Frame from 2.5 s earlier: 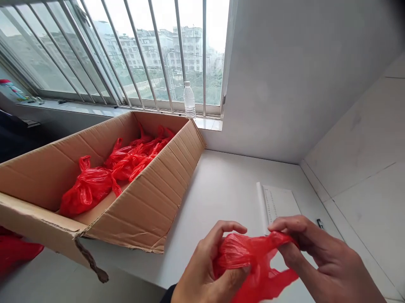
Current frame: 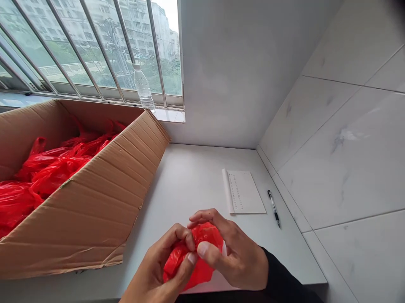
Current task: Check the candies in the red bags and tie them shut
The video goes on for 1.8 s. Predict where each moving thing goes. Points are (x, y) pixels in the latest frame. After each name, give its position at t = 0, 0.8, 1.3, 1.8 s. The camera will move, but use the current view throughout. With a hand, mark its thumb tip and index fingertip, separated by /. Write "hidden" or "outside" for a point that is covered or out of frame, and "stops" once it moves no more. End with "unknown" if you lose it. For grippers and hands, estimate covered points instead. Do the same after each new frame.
right hand: (202, 251)/(192, 226) (200, 248)/(199, 244) (225, 227)/(228, 234) (229, 235)/(225, 238)

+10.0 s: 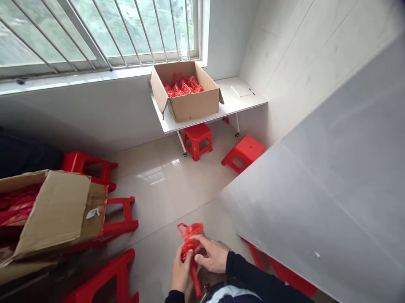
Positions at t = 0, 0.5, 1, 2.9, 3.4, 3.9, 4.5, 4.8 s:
red plastic candy bag: (191, 244) (180, 161) (205, 118) hidden (230, 98) (230, 100) (233, 100) (233, 99)
right hand: (198, 263)/(189, 246) (182, 157)/(185, 154) (207, 116)/(207, 119) (240, 110)/(237, 106) (242, 97)/(241, 93) (242, 98)/(240, 98) stops

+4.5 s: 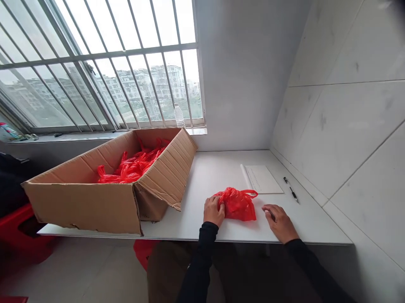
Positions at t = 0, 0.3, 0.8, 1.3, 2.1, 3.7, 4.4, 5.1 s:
red plastic candy bag: (237, 205) (236, 206) (238, 205) (237, 201) (235, 200) (239, 195) (231, 212) (233, 215)
left hand: (224, 201)/(222, 197) (224, 201)/(221, 196) (224, 202)/(224, 200) (221, 200)/(221, 199) (210, 192)/(209, 192) (220, 198)/(219, 196) unknown
right hand: (266, 211)/(261, 209) (267, 209)/(261, 207) (260, 202)/(256, 198) (251, 192)/(248, 190) (263, 188)/(261, 186) (257, 197)/(256, 209) (249, 197)/(245, 183) (245, 209)/(236, 190)

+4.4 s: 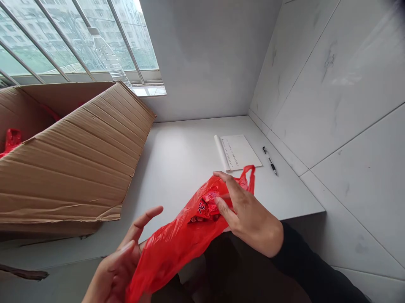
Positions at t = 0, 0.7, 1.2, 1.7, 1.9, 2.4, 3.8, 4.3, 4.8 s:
red plastic candy bag: (190, 229) (196, 226) (188, 234) (195, 229) (196, 228) (197, 230) (201, 224) stops
pink floral candy packet: hidden hidden hidden (204, 200) (193, 209) (200, 218) (200, 222) (200, 224) (198, 227)
right hand: (219, 197)/(213, 175) (215, 211)/(201, 184) (224, 211)/(216, 209) (222, 199)/(216, 197) (216, 220)/(206, 213) (204, 232)/(206, 201) (201, 250)/(198, 249) (198, 259)/(195, 267) (200, 263)/(201, 276)

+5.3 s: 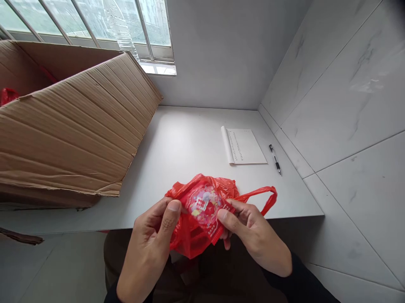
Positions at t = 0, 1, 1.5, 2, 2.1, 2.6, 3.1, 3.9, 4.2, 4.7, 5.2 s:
red plastic candy bag: (199, 217) (195, 223) (194, 220) (196, 212) (197, 212) (199, 210) (192, 218) (199, 219) (197, 219) (200, 212) (205, 206)
pink floral candy packet: (205, 208) (191, 200) (191, 200) (191, 200) (191, 200) (191, 200) (191, 200) (191, 200) (191, 200) (191, 200) hidden
red jujube packet with black character: hidden (201, 198) (201, 200) (202, 208) (201, 211) (202, 215) (206, 202) hidden hidden hidden hidden
dark red candy packet with gold lettering: hidden hidden hidden hidden hidden hidden hidden (213, 199) (213, 202) (211, 193) (199, 209)
left hand: (179, 200)/(183, 221) (175, 217)/(174, 202) (176, 221)/(186, 217) (186, 208)/(184, 198) (189, 208)/(190, 212) (190, 208)/(189, 221) (182, 216)/(167, 196) (186, 219)/(176, 201) (184, 220)/(186, 209) (191, 218)/(197, 209) (192, 204)/(196, 209)
right hand: (219, 209)/(217, 226) (210, 208)/(208, 191) (210, 204)/(210, 198) (212, 208)/(214, 203) (210, 213)/(211, 205) (205, 216)/(207, 225) (210, 209)/(210, 212) (225, 209)/(217, 192) (224, 197)/(217, 197) (213, 201)/(214, 190) (209, 201)/(205, 208)

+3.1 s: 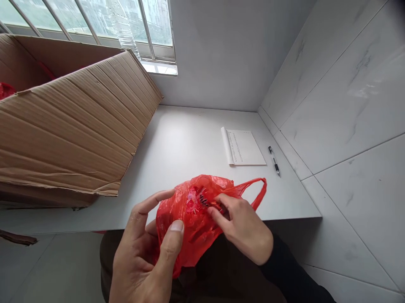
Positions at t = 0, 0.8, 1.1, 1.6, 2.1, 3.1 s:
red plastic candy bag: (193, 219) (200, 220) (198, 220) (201, 212) (207, 206) (211, 205)
dark red candy packet with gold lettering: hidden (214, 200) (213, 202) (212, 193) (201, 210) (209, 221)
left hand: (184, 216)/(169, 196) (188, 219)/(178, 201) (187, 221)/(188, 209) (193, 218)/(198, 210) (194, 204)/(197, 209) (197, 213)/(194, 239)
right hand: (211, 210)/(211, 213) (225, 210)/(218, 193) (224, 198)/(218, 198) (214, 201)/(214, 191) (212, 201)/(207, 209) (220, 200)/(235, 232)

